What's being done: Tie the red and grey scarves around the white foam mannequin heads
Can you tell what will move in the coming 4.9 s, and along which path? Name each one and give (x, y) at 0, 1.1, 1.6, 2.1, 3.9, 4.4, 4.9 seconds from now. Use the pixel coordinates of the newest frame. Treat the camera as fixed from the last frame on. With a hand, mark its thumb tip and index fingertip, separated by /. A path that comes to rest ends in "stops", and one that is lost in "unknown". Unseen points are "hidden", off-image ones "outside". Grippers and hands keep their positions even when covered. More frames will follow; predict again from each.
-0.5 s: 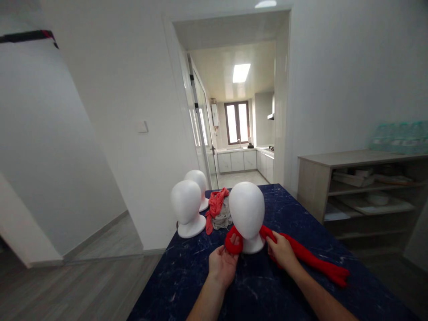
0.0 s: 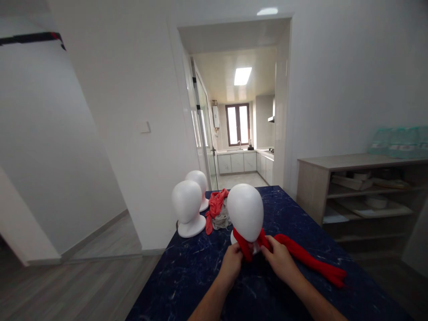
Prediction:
deep red scarf: (278, 242) (275, 249) (281, 251) (275, 255) (295, 241) (285, 240) (284, 241)
left hand: (250, 251)/(254, 249) (253, 252)/(247, 235) (246, 250)/(243, 241) (247, 247)/(242, 239) (244, 257)/(235, 228) (243, 257)/(235, 227) (242, 257)/(240, 228)
right hand: (261, 245)/(259, 243) (245, 251)/(244, 241) (261, 248)/(257, 239) (255, 265)/(248, 253) (333, 245)/(333, 247) (253, 252)/(256, 227) (246, 238)/(253, 220)

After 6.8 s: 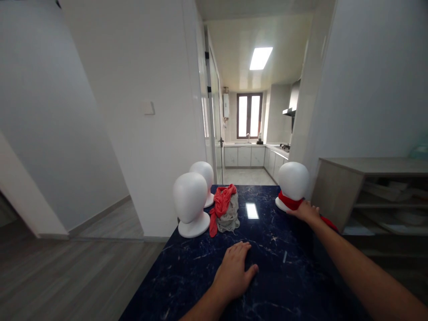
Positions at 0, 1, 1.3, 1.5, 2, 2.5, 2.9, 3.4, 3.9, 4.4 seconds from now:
white foam mannequin head: (191, 204) (191, 204) (191, 204) (190, 204) (222, 206) (268, 230) (264, 230) stops
deep red scarf: (296, 204) (319, 216) stops
left hand: (256, 269)/(253, 247) (192, 228)/(178, 221) unknown
right hand: (288, 210)/(301, 202) (290, 239)/(290, 240) (293, 239)/(293, 241) (294, 239)/(293, 241) (287, 238)/(286, 236) (277, 259)/(271, 236) (273, 271)/(267, 241) (272, 277)/(266, 240) stops

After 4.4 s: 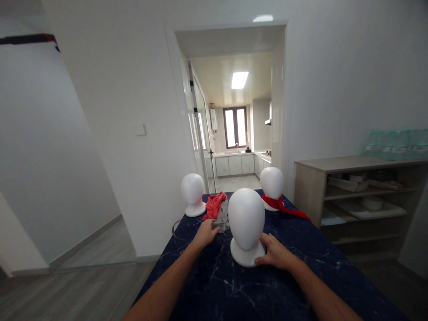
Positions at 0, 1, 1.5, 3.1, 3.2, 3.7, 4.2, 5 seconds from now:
coral red scarf: (213, 206) (213, 197) (214, 192) (293, 238) (307, 226) (283, 183) (268, 247) (267, 259)
right hand: (256, 263)/(251, 236) (256, 264)/(251, 236) (256, 264)/(251, 235) (281, 248)/(273, 240) (301, 235)/(290, 226) (278, 184)/(280, 189) (255, 224)/(260, 231) (257, 233)/(260, 240)

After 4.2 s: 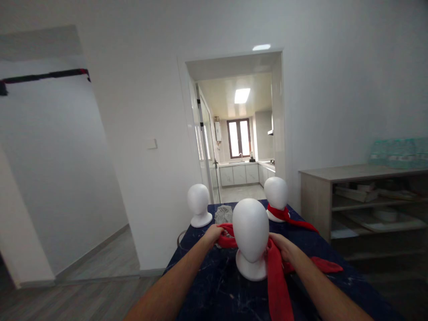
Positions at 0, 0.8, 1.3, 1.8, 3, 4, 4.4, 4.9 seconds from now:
coral red scarf: (274, 259) (274, 270) (280, 259) (262, 278) (259, 288) (249, 275) (247, 276) (251, 272)
left hand: (227, 232)/(229, 232) (252, 279)/(263, 261) (258, 279)/(262, 262) (253, 281)/(260, 267) unknown
right hand: (260, 235)/(266, 242) (263, 245)/(266, 251) (300, 278)/(292, 267) (260, 266)/(260, 266) (249, 268)/(252, 256) (265, 274)/(255, 258) (265, 279)/(256, 273) (249, 286)/(258, 295)

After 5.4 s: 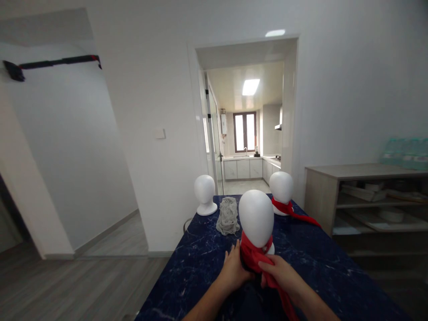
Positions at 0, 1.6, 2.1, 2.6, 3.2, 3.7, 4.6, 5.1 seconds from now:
white foam mannequin head: (256, 225) (256, 225) (257, 222) (280, 217) (304, 212) stops
coral red scarf: (259, 259) (280, 248) (295, 253) (300, 242) (306, 232) (315, 234) stops
left hand: (254, 279)/(242, 239) (257, 266)/(245, 231) (256, 265)/(248, 233) (254, 260)/(248, 235) (254, 261)/(250, 240) (254, 260)/(250, 241) (254, 260)/(252, 247) (233, 234)/(231, 230)
right hand: (256, 260)/(256, 268) (305, 252)/(294, 239) (254, 244)/(262, 228) unknown

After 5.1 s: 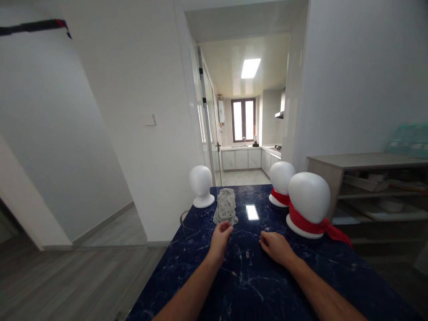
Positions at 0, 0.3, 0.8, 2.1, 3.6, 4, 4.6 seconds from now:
white foam mannequin head: (202, 186) (202, 186) (201, 185) (241, 207) (250, 222) stops
grey scarf: (226, 207) (226, 207) (226, 207) (226, 207) (226, 207) (225, 206) (208, 222)
left hand: (231, 228)/(229, 223) (202, 207)/(189, 202) (207, 198)/(191, 194) (246, 229)/(234, 213) unknown
right hand: (262, 240)/(264, 245) (261, 238)/(263, 243) (261, 237)/(262, 240) (265, 227)/(260, 226) (267, 230)/(261, 234) stops

